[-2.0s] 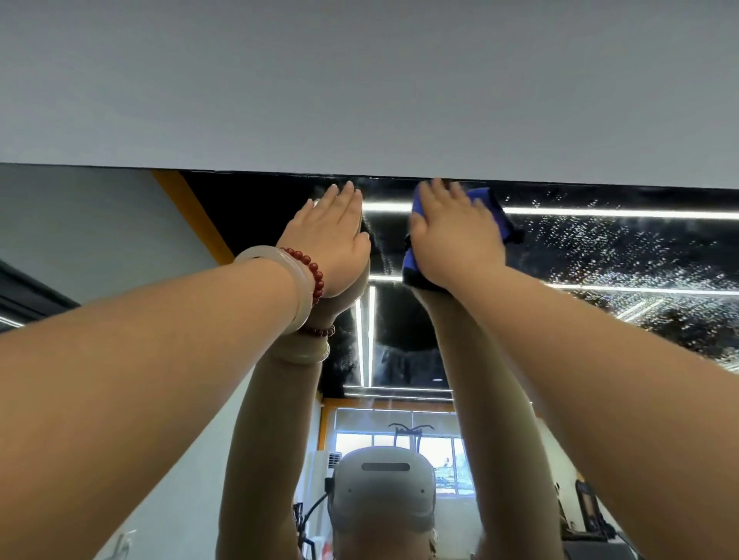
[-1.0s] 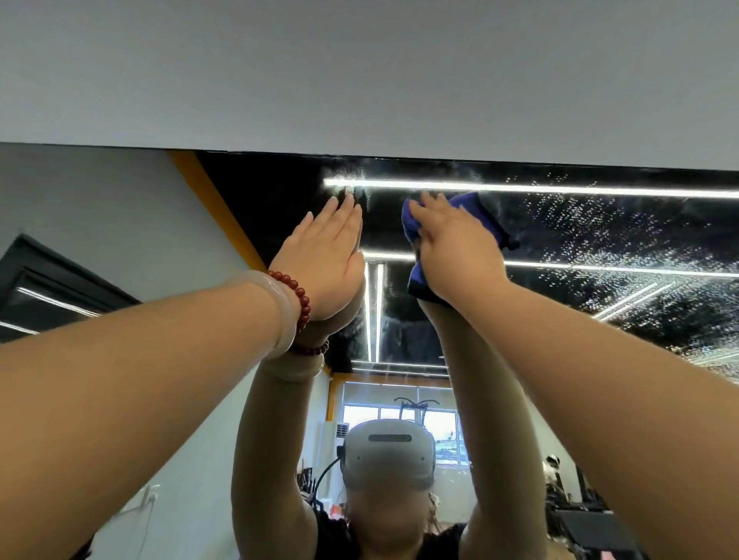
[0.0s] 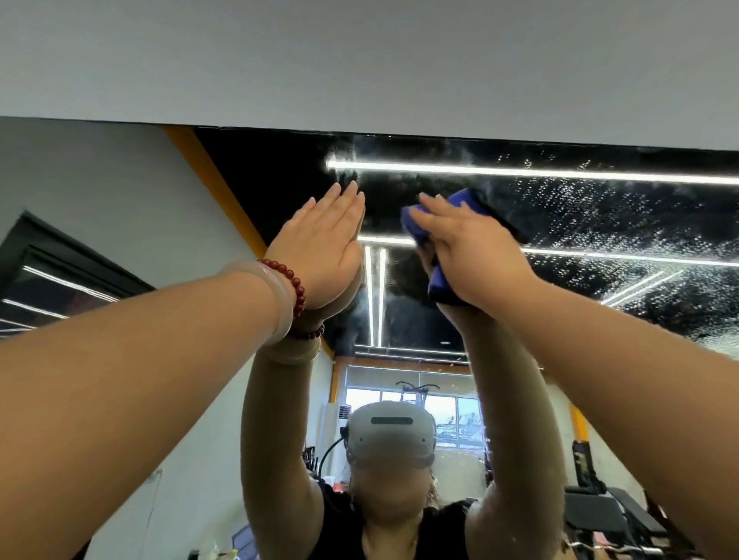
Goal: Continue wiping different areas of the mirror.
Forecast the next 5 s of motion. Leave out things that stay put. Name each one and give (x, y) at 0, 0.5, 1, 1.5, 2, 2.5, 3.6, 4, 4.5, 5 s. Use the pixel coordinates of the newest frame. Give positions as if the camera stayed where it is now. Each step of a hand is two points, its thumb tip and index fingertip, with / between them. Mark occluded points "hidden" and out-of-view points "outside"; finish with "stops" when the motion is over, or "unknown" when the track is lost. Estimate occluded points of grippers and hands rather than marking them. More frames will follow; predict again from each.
blue cleaning cloth: (460, 240) (464, 253) (426, 278) (445, 272) (408, 317) (441, 295) (404, 293) (388, 321) (358, 355) (410, 348)
left hand: (355, 232)/(360, 184) (367, 241)/(371, 195) (359, 244)/(366, 200) (337, 273)/(348, 222) (338, 276)/(345, 225) (337, 274)/(344, 224) (301, 304)/(319, 252) (293, 313)/(306, 256) (281, 326)/(300, 269) (283, 332)/(296, 269)
right hand: (438, 232)/(408, 199) (436, 252)/(409, 214) (400, 281)/(363, 241) (421, 271)/(388, 237) (389, 334)/(359, 307) (412, 282)/(392, 259) (365, 284)/(355, 244) (340, 326)/(333, 287) (319, 380)/(307, 327) (350, 340)/(362, 284)

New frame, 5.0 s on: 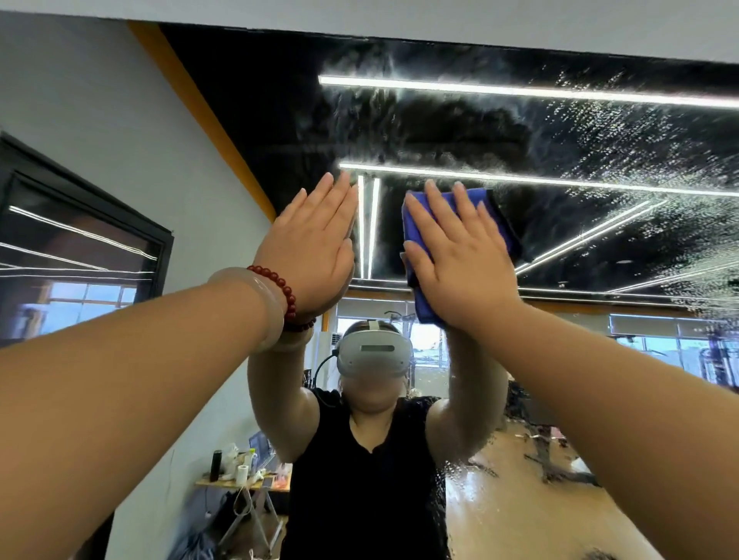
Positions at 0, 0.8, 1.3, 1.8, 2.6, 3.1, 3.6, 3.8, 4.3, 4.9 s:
blue cleaning cloth: (457, 248) (519, 259) (477, 276) (442, 298) (373, 243) (382, 279) (406, 311) (475, 271) (454, 301) (470, 309)
left hand: (349, 235)/(353, 180) (366, 268)/(367, 214) (368, 269)/(367, 214) (340, 255)/(344, 196) (326, 251)/(324, 196) (331, 250)/(326, 202) (334, 252)/(326, 202) (341, 253)/(328, 199) (382, 295)/(373, 238) (378, 337)/(369, 276)
right hand: (408, 241)/(412, 195) (474, 233)/(499, 188) (421, 265)/(440, 212) (389, 307)/(394, 249) (330, 250)/(333, 194) (349, 304)/(338, 252) (373, 334)/(357, 284) (433, 256)/(450, 206) (406, 316)/(409, 257) (425, 320)/(420, 264)

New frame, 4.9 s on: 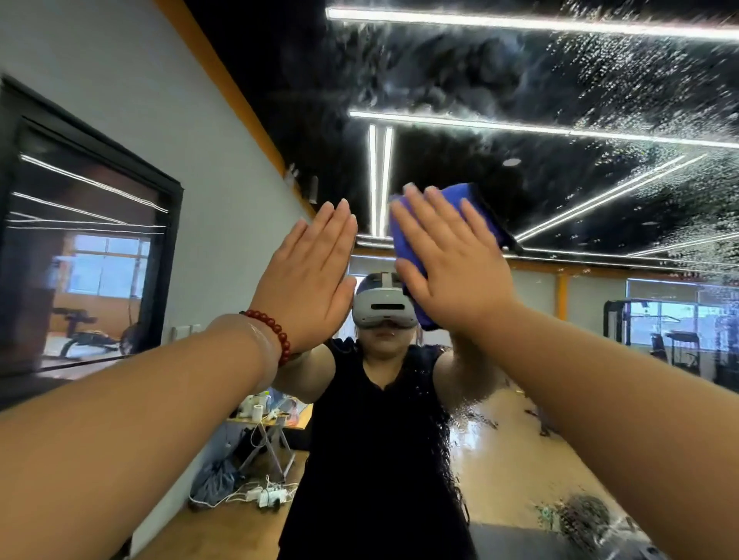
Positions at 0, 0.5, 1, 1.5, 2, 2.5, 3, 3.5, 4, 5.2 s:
blue cleaning cloth: (445, 248) (429, 268) (401, 287) (403, 278) (358, 239) (319, 207) (319, 232) (347, 265) (345, 262) (365, 285)
left hand: (355, 272)/(349, 215) (354, 270)/(349, 213) (378, 289)/(388, 234) (422, 267)/(420, 212) (411, 256)/(415, 203) (368, 208)/(360, 158) (373, 244)/(372, 193) (398, 283)/(393, 230) (391, 281)/(409, 230) (399, 300)/(407, 256)
right hand: (401, 258)/(400, 204) (380, 268)/(396, 214) (409, 266)/(411, 220) (427, 271)/(467, 217) (425, 273)/(457, 217) stops

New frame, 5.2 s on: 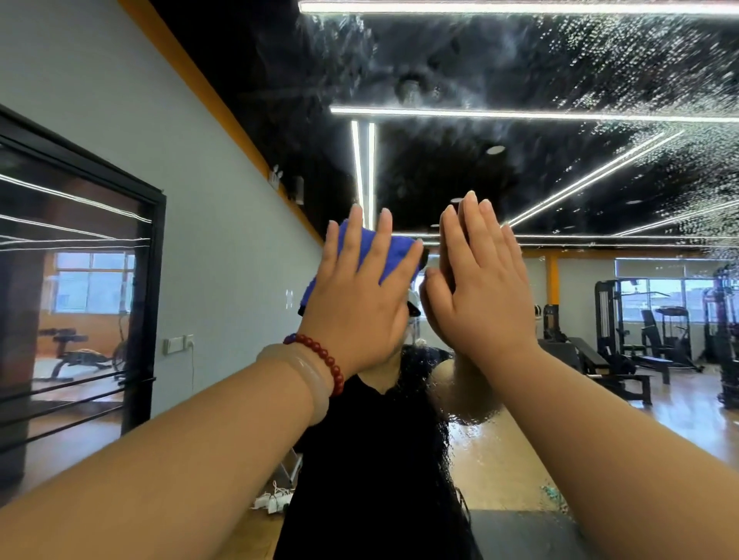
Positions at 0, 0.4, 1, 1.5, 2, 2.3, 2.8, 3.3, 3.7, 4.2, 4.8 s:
blue cleaning cloth: (363, 277) (365, 290) (360, 252) (385, 303) (399, 347) (374, 325) (427, 356) (425, 369) (423, 372) (389, 362) (398, 436)
left hand: (400, 290)/(405, 243) (403, 307)/(413, 260) (395, 244)/(386, 190) (423, 307)/(430, 252) (437, 360)/(447, 306) (410, 319)/(400, 265) (470, 374)/(478, 316) (460, 381)/(472, 328) (452, 383)/(458, 329) (420, 365)/(416, 308) (436, 458)/(461, 404)
right hand: (432, 260)/(453, 204) (434, 260)/(451, 202) (466, 304)/(491, 248) (469, 306)/(494, 249) (471, 307)/(496, 250) (468, 325)/(486, 266) (493, 381)/(508, 324) (492, 385)/(513, 327) (496, 390)/(516, 330) (492, 391)/(511, 329) (464, 447)/(475, 386)

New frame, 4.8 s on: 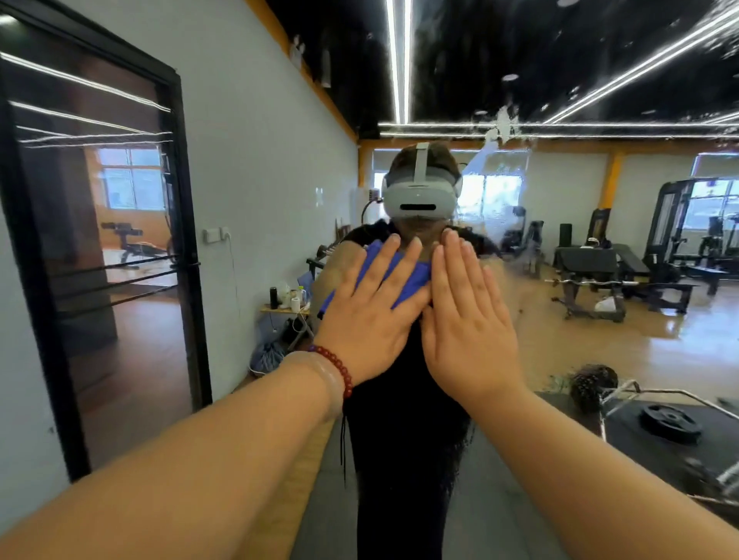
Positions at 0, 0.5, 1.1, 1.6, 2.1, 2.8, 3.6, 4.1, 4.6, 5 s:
blue cleaning cloth: (375, 286) (359, 276) (324, 260) (348, 304) (394, 348) (394, 347) (332, 323) (333, 342) (347, 397) (303, 377)
left hand: (409, 306)/(435, 262) (374, 300)/(404, 261) (350, 270)/(360, 218) (377, 315)/(391, 268) (415, 360)/(448, 329) (412, 359)/(439, 320) (360, 331)/(356, 284) (365, 355)/(368, 311) (371, 405)/(382, 370) (341, 381)/(324, 342)
right hand: (431, 296)/(447, 243) (422, 308)/(444, 259) (418, 310)/(443, 261) (420, 310)/(441, 261) (459, 352)/(479, 303) (464, 360)/(481, 314) (460, 363)/(481, 315) (420, 379)/(449, 332) (419, 388)/(466, 355) (416, 421)/(466, 392)

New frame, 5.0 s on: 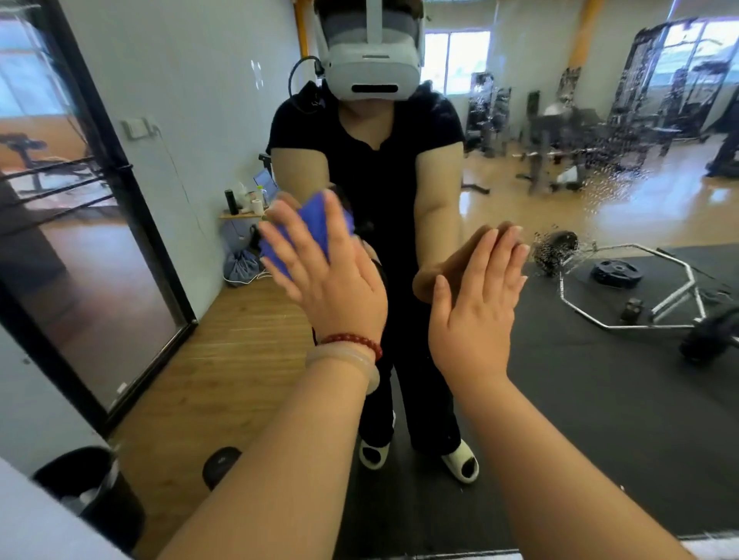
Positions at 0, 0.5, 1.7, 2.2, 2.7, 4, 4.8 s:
blue cleaning cloth: (307, 239) (355, 263) (410, 321) (421, 324) (409, 329) (497, 242) (514, 102)
left hand: (353, 239)/(326, 192) (388, 272)/(384, 228) (445, 325)/(434, 287) (445, 336)/(452, 298) (433, 343)/(439, 299) (521, 252)/(544, 200) (554, 119)/(565, 39)
right hand: (444, 271)/(503, 228) (442, 274)/(496, 235) (473, 310)/(518, 274) (478, 316)/(518, 276) (497, 320)/(517, 279) (580, 259)/(618, 205) (583, 211)/(629, 149)

